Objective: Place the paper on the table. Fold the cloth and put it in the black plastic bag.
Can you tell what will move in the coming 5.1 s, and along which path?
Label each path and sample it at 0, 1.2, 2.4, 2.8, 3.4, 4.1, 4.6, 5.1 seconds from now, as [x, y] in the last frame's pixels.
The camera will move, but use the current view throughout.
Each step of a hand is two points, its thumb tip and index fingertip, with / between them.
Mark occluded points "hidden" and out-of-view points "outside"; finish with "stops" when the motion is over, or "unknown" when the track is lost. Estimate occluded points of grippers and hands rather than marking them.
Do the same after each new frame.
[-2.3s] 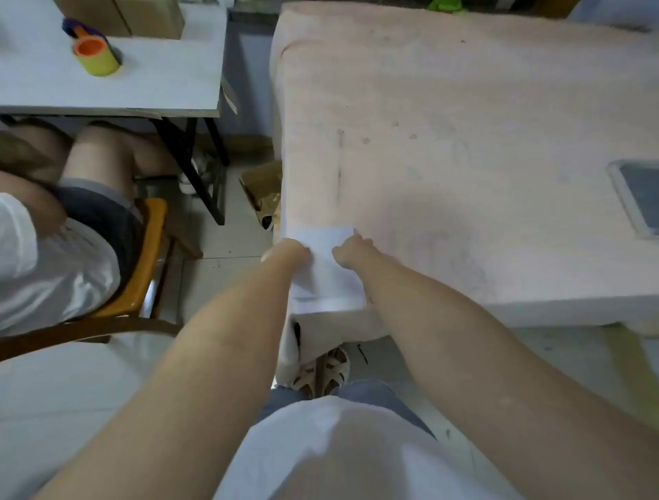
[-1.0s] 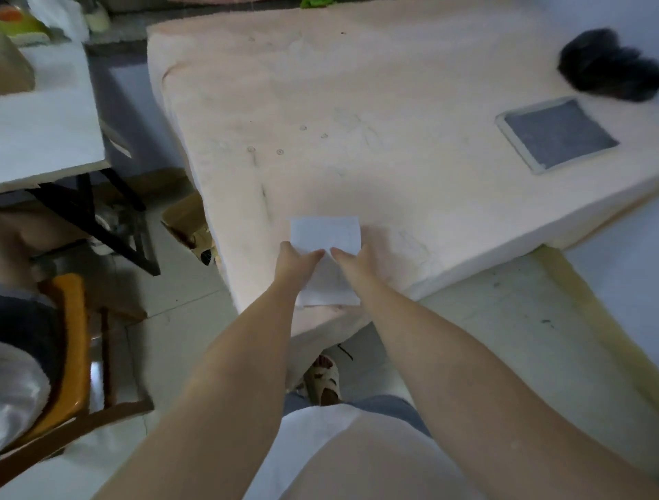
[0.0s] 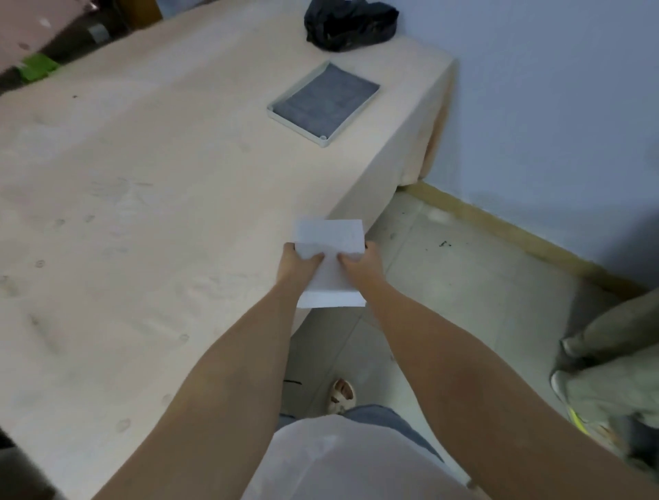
white paper stack: [331, 262] [401, 128] [271, 135] [270, 140] stops
left hand: [323, 252]/[300, 248] [392, 117]/[375, 115] [261, 136]/[235, 145] [258, 143]/[235, 154] [260, 136]/[237, 135] [263, 138]/[242, 143] [268, 144]/[245, 149] [310, 109]/[294, 110]
right hand: [340, 254]/[358, 248] [410, 121]/[424, 120] [274, 125]/[272, 121] [275, 130]/[275, 124] [267, 136]/[252, 122] [269, 141]/[255, 127] [280, 137]/[265, 123] [332, 98]/[325, 79]

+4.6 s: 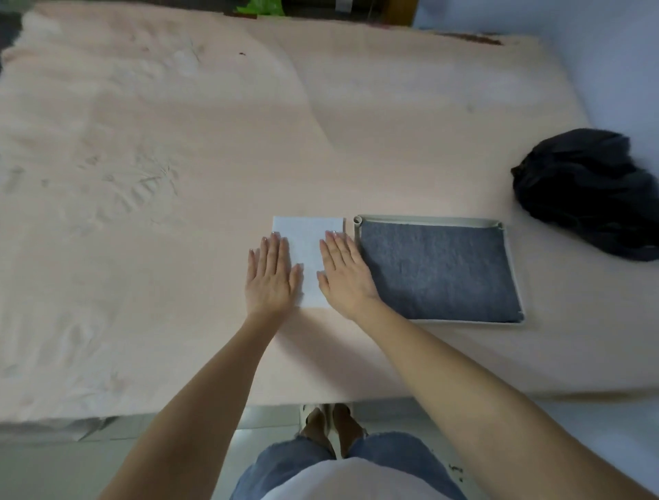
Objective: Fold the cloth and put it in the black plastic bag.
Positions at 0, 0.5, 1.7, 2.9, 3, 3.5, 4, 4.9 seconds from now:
gray cloth: [438, 271] [438, 271] [438, 271] [449, 264] [454, 265] [446, 266] [455, 273] [460, 277]
left hand: [295, 265]/[280, 240] [379, 276]/[371, 252] [404, 287]/[382, 268] [499, 221]/[479, 229] [500, 221]/[478, 225] [473, 227]/[462, 230] [430, 232]/[417, 237] [420, 239]/[408, 236]
right hand: [318, 268]/[326, 236] [430, 283]/[449, 254] [488, 297]/[493, 279] [509, 302]/[516, 307] [502, 305]/[513, 308] [467, 308]/[480, 284] [435, 316]/[441, 287] [452, 259]/[448, 231]

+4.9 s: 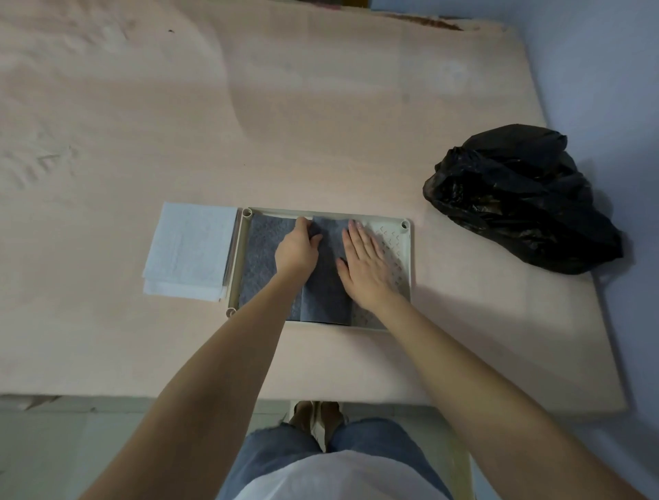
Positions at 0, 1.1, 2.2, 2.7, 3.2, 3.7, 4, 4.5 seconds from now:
gray cloth: [312, 275] [295, 262] [295, 262] [295, 262] [295, 262] [298, 271] [299, 272] [305, 267]
left hand: [316, 234]/[308, 229] [337, 253]/[325, 230] [333, 300]/[343, 264] [315, 327]/[336, 296] [310, 273]/[316, 270] [255, 226]/[244, 213] [257, 226]/[244, 218] [284, 204]/[276, 214]
right hand: [339, 256]/[348, 227] [345, 260]/[349, 231] [360, 320]/[345, 294] [364, 334]/[348, 312] [337, 308]/[334, 306] [245, 297]/[247, 289] [250, 317]/[248, 310] [263, 277]/[270, 293]

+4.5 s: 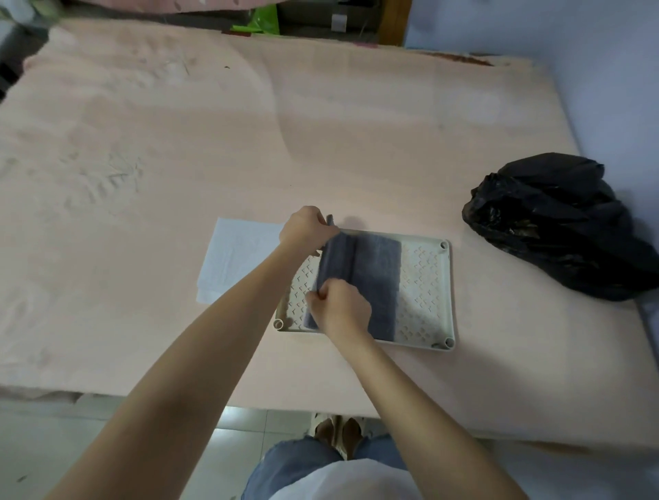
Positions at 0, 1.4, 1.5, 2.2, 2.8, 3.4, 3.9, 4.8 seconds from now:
gray cloth: [357, 280] [385, 287] [381, 287] [369, 287] [369, 287] [369, 287] [364, 287] [365, 281]
left hand: [332, 221]/[324, 230] [391, 288]/[390, 257] [385, 288]/[384, 258] [377, 284]/[370, 251] [374, 293]/[369, 251] [363, 325]/[366, 274] [341, 266]/[327, 251] [355, 268]/[336, 272]
right hand: [313, 289]/[320, 304] [401, 317]/[404, 309] [397, 318]/[400, 308] [382, 281]/[386, 252] [385, 321]/[378, 295] [397, 342]/[380, 327] [387, 270]/[404, 263] [383, 274]/[387, 268]

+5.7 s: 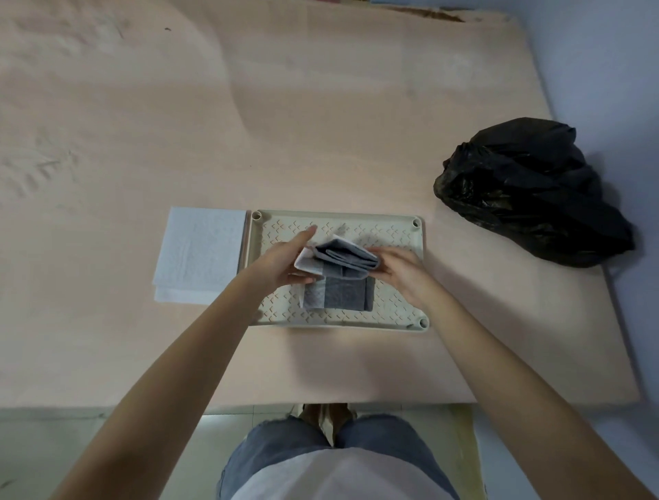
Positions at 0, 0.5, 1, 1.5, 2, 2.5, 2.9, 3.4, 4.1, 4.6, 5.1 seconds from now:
gray cloth: [338, 270] [338, 284] [330, 281] [337, 282] [340, 282] [340, 282] [340, 282] [338, 283] [336, 277] [382, 276] [480, 292]
left hand: [318, 230]/[320, 257] [330, 272]/[317, 256] [322, 265]/[308, 251] [335, 287]/[327, 250] [340, 294]/[337, 258] [336, 317]/[344, 277] [329, 328]/[342, 296] [327, 289]/[289, 271] [337, 288]/[321, 271] [374, 276]/[361, 262] [473, 282]/[462, 235]
right hand: [371, 259]/[363, 255] [349, 274]/[351, 241] [344, 297]/[345, 262] [344, 302]/[339, 261] [346, 323]/[335, 290] [360, 320]/[349, 287] [362, 323]/[348, 289] [344, 292]/[372, 276] [346, 282]/[353, 267] [405, 278]/[417, 267] [500, 303]/[533, 285]

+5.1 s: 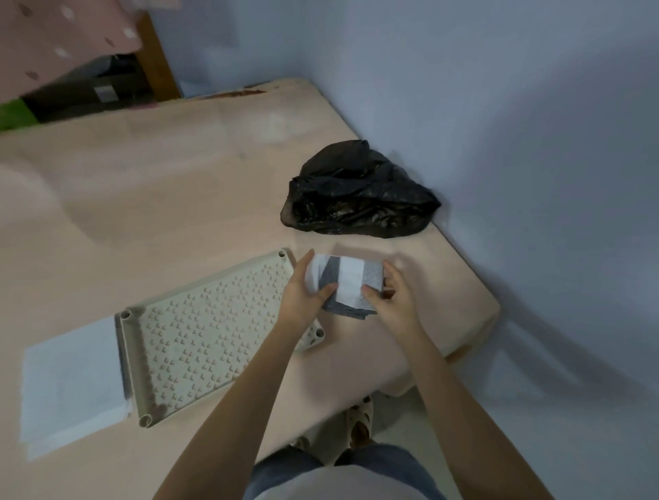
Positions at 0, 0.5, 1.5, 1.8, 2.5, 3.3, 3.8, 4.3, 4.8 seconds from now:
gray cloth: [346, 285] [374, 224] [362, 202] [361, 208] [354, 209] [355, 212] [357, 213] [373, 196] hidden
black plastic bag: [357, 193] [357, 193] [357, 193] [357, 193] [357, 193] [355, 188] [355, 190] [372, 175] [402, 138]
left hand: [334, 280]/[311, 248] [364, 218]/[343, 208] [354, 202]/[336, 197] [355, 207]/[336, 199] [368, 224]/[353, 210] [322, 189]/[301, 178] [304, 215]/[282, 199] [308, 203]/[304, 209] [307, 36]/[319, 46]
right hand: [363, 286]/[381, 261] [390, 220]/[393, 220] [372, 205]/[381, 205] [372, 225]/[381, 217] [367, 226]/[367, 219] [394, 175]/[400, 175] [416, 214]/[432, 216] [462, 208]/[465, 212] [495, 61]/[502, 53]

